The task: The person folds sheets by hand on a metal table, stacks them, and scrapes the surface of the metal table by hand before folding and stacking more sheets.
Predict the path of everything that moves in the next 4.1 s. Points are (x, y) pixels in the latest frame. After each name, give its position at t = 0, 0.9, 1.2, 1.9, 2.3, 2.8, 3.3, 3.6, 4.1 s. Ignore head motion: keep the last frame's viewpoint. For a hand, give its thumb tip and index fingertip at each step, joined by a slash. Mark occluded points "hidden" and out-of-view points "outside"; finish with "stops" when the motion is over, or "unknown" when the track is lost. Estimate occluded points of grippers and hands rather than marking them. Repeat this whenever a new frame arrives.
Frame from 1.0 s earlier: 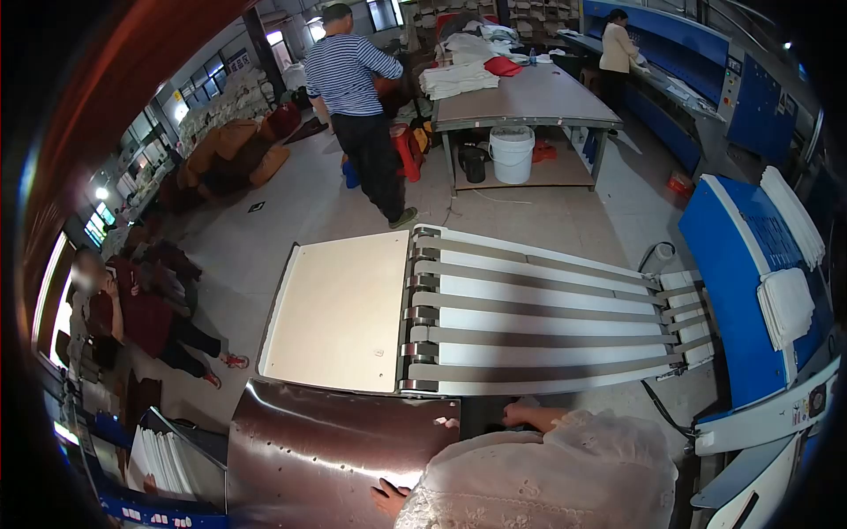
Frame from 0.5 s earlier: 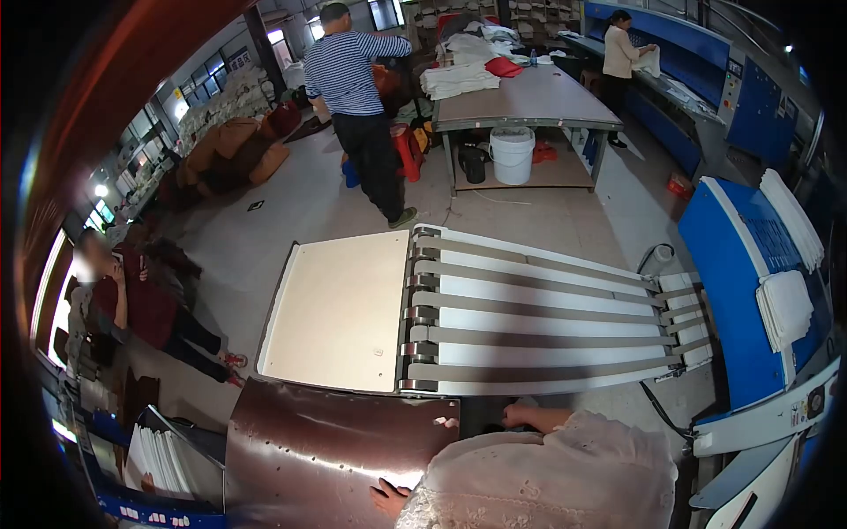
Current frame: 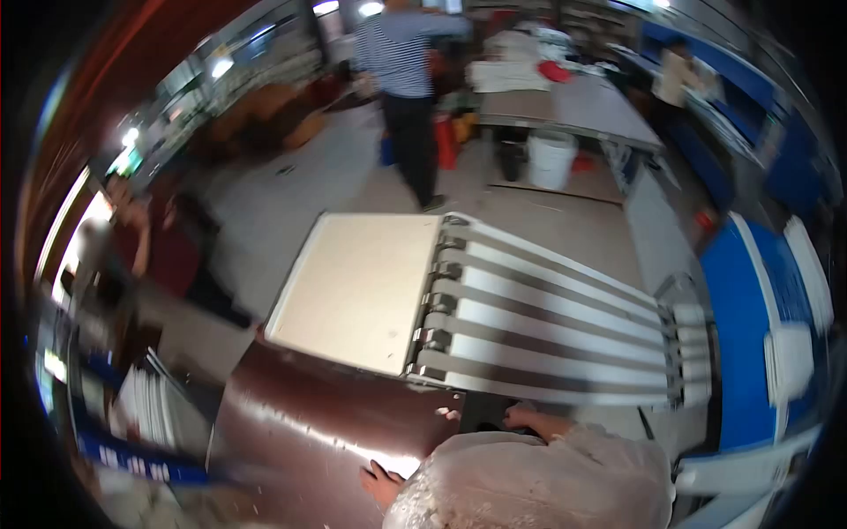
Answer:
right hand: (502, 423)/(506, 419) (491, 422)/(495, 408) (487, 421)/(491, 406) (439, 437)/(421, 431) (435, 452)/(417, 429) (436, 470)/(421, 436) (432, 472)/(416, 436) (434, 470)/(417, 435) (430, 458)/(411, 429)

